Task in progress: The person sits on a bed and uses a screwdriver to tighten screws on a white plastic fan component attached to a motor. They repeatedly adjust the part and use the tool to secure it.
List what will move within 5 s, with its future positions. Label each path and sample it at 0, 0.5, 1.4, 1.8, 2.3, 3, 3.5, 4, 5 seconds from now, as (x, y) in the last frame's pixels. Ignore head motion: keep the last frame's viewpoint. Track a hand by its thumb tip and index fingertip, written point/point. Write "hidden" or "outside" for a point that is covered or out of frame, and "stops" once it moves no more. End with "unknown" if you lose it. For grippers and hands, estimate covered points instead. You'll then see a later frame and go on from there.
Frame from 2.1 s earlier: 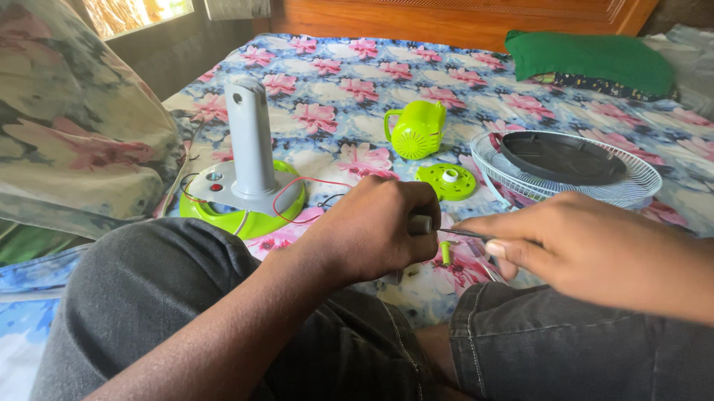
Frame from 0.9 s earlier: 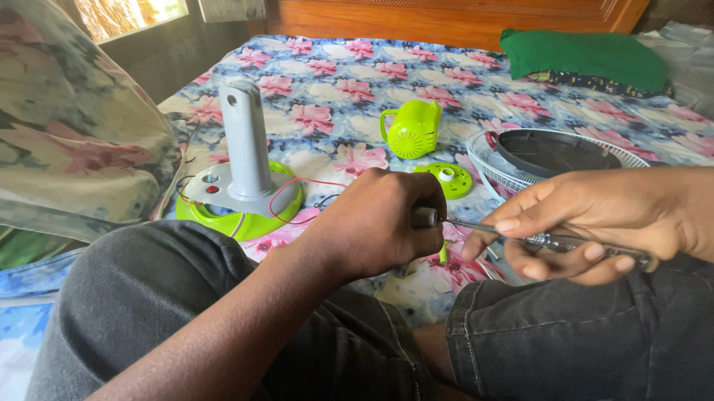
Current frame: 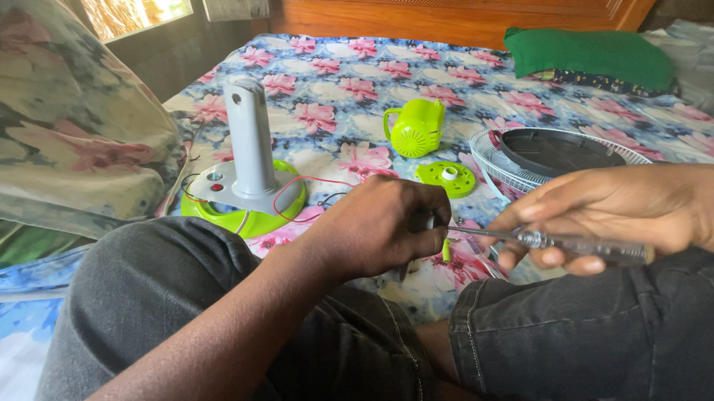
clear-handled screwdriver: (547, 241) (536, 231) (531, 212) (544, 229) (546, 241) (480, 217) (479, 212) (477, 221) (513, 235)
white plastic fan motor bracket: (418, 226) (421, 220) (420, 210) (424, 213) (422, 212) (421, 221) (421, 220) (423, 221) (419, 207)
left hand: (440, 242)/(442, 223) (438, 236)/(435, 214) (433, 224)/(433, 208) (436, 229)/(434, 213) (434, 226)/(434, 209) (436, 234)/(431, 216) (435, 233)/(430, 219) (433, 236)/(426, 222) (433, 215)/(418, 205)
right hand: (514, 208)/(504, 237) (544, 220)/(508, 245) (522, 228)/(508, 214) (524, 216)/(517, 243) (504, 220)/(502, 250) (503, 213)/(510, 223) (498, 211)/(505, 207) (483, 234)/(487, 231) (446, 201)/(453, 220)

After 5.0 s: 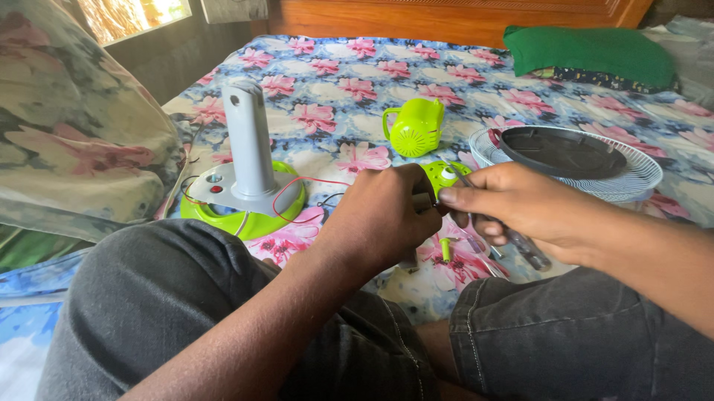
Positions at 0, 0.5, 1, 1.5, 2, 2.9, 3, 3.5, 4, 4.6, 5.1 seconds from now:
clear-handled screwdriver: (513, 234) (496, 227) (493, 225) (503, 205) (512, 185) (527, 207) (527, 204) (522, 211) (502, 225) (498, 254) (499, 247)
white plastic fan motor bracket: (418, 206) (419, 207) (419, 207) (405, 201) (420, 203) (437, 228) (439, 225) (442, 215) (442, 214) (427, 203) (376, 169)
flat metal link arm: hidden hidden hidden (424, 185) (447, 173) (479, 214) (474, 200) (472, 150) (458, 157) (446, 174) (392, 146)
left hand: (433, 215)/(418, 204) (430, 218)/(420, 211) (431, 216)/(420, 205) (413, 164)/(401, 162) (425, 161)/(415, 154) (456, 207)/(438, 176) (453, 196)/(439, 180) (450, 191)/(429, 162) (457, 189)/(437, 146) (428, 159)/(423, 152) (355, 122)/(363, 123)
right hand: (446, 200)/(453, 220) (448, 202)/(444, 206) (443, 200)/(444, 207) (439, 250)/(444, 252) (480, 145)/(475, 160) (474, 181)/(475, 187) (481, 166)/(489, 178) (501, 150)/(499, 158) (486, 166)/(486, 175) (479, 192)/(477, 202) (469, 201)/(464, 207)

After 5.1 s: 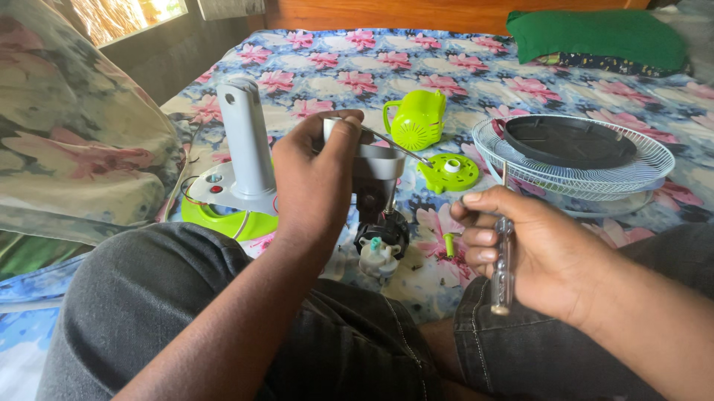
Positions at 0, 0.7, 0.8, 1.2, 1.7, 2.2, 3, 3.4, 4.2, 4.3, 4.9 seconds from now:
clear-handled screwdriver: (503, 245) (496, 158) (489, 169) (498, 201) (514, 205) (519, 209) (508, 208) (507, 225) (430, 256) (425, 257) (523, 145)
white plastic fan motor bracket: (374, 167) (424, 193) (429, 197) (436, 215) (437, 226) (441, 230) (446, 230) (447, 229) (410, 182) (415, 187) (433, 196)
flat metal link arm: (390, 143) (453, 180) (457, 186) (463, 211) (472, 211) (484, 217) (479, 216) (478, 211) (444, 165) (449, 170) (466, 192)
left hand: (351, 119)/(360, 120) (413, 139)/(412, 147) (414, 151)/(414, 159) (438, 167)/(400, 157) (448, 180)/(417, 154) (441, 186)/(424, 176) (446, 182)/(425, 166) (452, 184)/(427, 167) (399, 127)/(381, 120) (405, 122)/(389, 113) (425, 143)/(406, 132)
right hand: (471, 197)/(466, 204) (441, 130)/(438, 134) (436, 138)/(431, 142) (446, 163)/(436, 171) (463, 174)/(458, 183) (463, 176)/(459, 188) (454, 165)/(448, 185) (458, 171)/(449, 185) (442, 280)/(452, 277) (439, 270)/(447, 270) (467, 123)/(458, 122)

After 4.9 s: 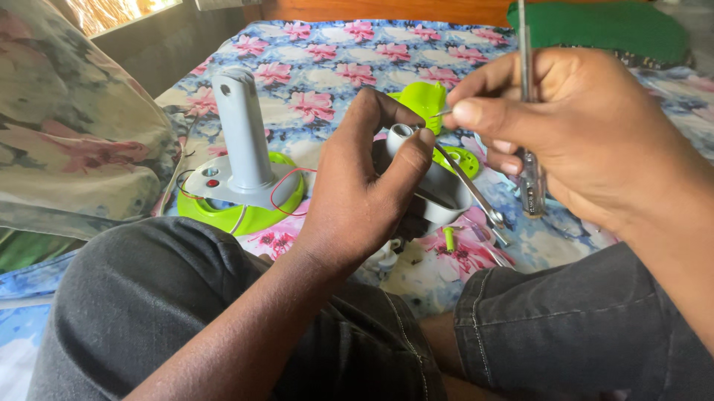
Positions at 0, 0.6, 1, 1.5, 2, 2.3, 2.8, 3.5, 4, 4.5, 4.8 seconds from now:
clear-handled screwdriver: (528, 139) (508, 137) (487, 147) (484, 147) (484, 145) (516, 185) (570, 184) (546, 151) (533, 172) (537, 175) (541, 179)
white plastic fan motor bracket: (435, 192) (433, 211) (416, 175) (416, 174) (421, 177) (416, 173) (410, 189) (410, 196) (410, 182) stops
flat metal link arm: (469, 187) (467, 208) (439, 223) (436, 228) (439, 230) (438, 225) (438, 209) (438, 215) (428, 233) (426, 239) (426, 240)
small metal screw: (442, 113) (436, 148) (431, 160) (431, 159) (437, 165) (429, 160) (431, 157) (435, 153) hidden hidden hidden
left hand: (427, 136)/(407, 125) (436, 164)/(411, 148) (435, 181)/(408, 151) (435, 180)/(406, 155) (436, 187)/(412, 160) (436, 180)/(421, 148) (430, 164)/(423, 149) (434, 165)/(429, 150) (433, 182)/(430, 170) (431, 192)/(429, 178) (434, 192)/(431, 176)
right hand: (470, 116)/(460, 115) (453, 151)/(446, 144) (443, 158)/(445, 165) (443, 153)/(445, 171) (451, 166)/(452, 179) (482, 162)/(469, 163) (548, 199)/(522, 167) (554, 169)/(542, 144) (555, 183)/(543, 158) (559, 182)/(552, 171) (557, 178)/(558, 180)

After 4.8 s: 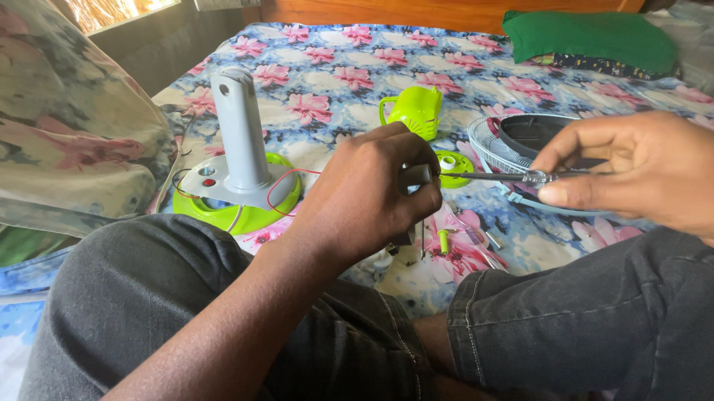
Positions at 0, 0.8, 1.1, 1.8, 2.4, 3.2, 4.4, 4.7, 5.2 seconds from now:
clear-handled screwdriver: (535, 178) (534, 200) (535, 208) (531, 222) (540, 210) (537, 240) (546, 256) (522, 235) (552, 251)
white plastic fan motor bracket: (412, 182) (414, 188) (418, 195) (421, 203) (419, 221) (420, 219) (420, 235) (423, 235) (417, 228)
flat metal link arm: (423, 236) (421, 246) (422, 255) (416, 261) (427, 263) (412, 278) (420, 279) (419, 282) (425, 268)
left hand: (430, 188)/(428, 173) (431, 202)/(431, 183) (437, 208)/(435, 189) (436, 221)/(433, 198) (442, 222)/(440, 194) (439, 237)/(438, 213) (442, 240)/(447, 218) (444, 240)/(447, 216) (444, 228)/(442, 203)
right hand: (551, 177)/(552, 180) (539, 184)/(545, 208) (531, 195)/(546, 220) (541, 223)/(527, 242) (523, 228)/(523, 215) (534, 221)/(531, 237) (538, 249)/(530, 260) (531, 240)/(526, 239) (527, 231)/(522, 251)

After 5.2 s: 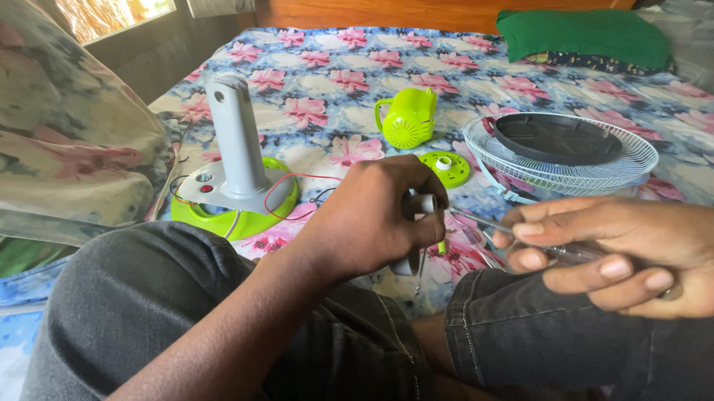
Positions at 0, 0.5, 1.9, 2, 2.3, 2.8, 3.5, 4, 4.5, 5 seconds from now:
clear-handled screwdriver: (547, 248) (546, 187) (545, 214) (544, 211) (543, 222) (531, 240) (472, 188) (466, 194) (467, 206) (475, 213)
white plastic fan motor bracket: (414, 228) (415, 223) (416, 235) (415, 239) (416, 238) (408, 233) (400, 212) (403, 218) (402, 223) (401, 223)
flat metal link arm: (422, 267) (444, 236) (436, 255) (432, 262) (418, 280) (413, 270) (449, 203) (455, 201) (453, 203) (463, 192)
left hand: (440, 227)/(438, 203) (433, 192)/(438, 183) (441, 213)/(440, 201) (446, 219)/(443, 204) (440, 237)/(440, 218) (431, 233)/(429, 210) (412, 168)/(406, 143) (409, 166)/(411, 150) (407, 171)/(411, 173) (404, 171)/(418, 183)
right hand: (521, 229)/(518, 248) (553, 207)/(534, 179) (566, 216)/(538, 207) (560, 216)/(528, 205) (550, 234)/(534, 214) (537, 214)/(514, 248) (450, 181)/(442, 181) (454, 181)/(449, 186) (455, 187)/(455, 197) (457, 188)/(468, 201)

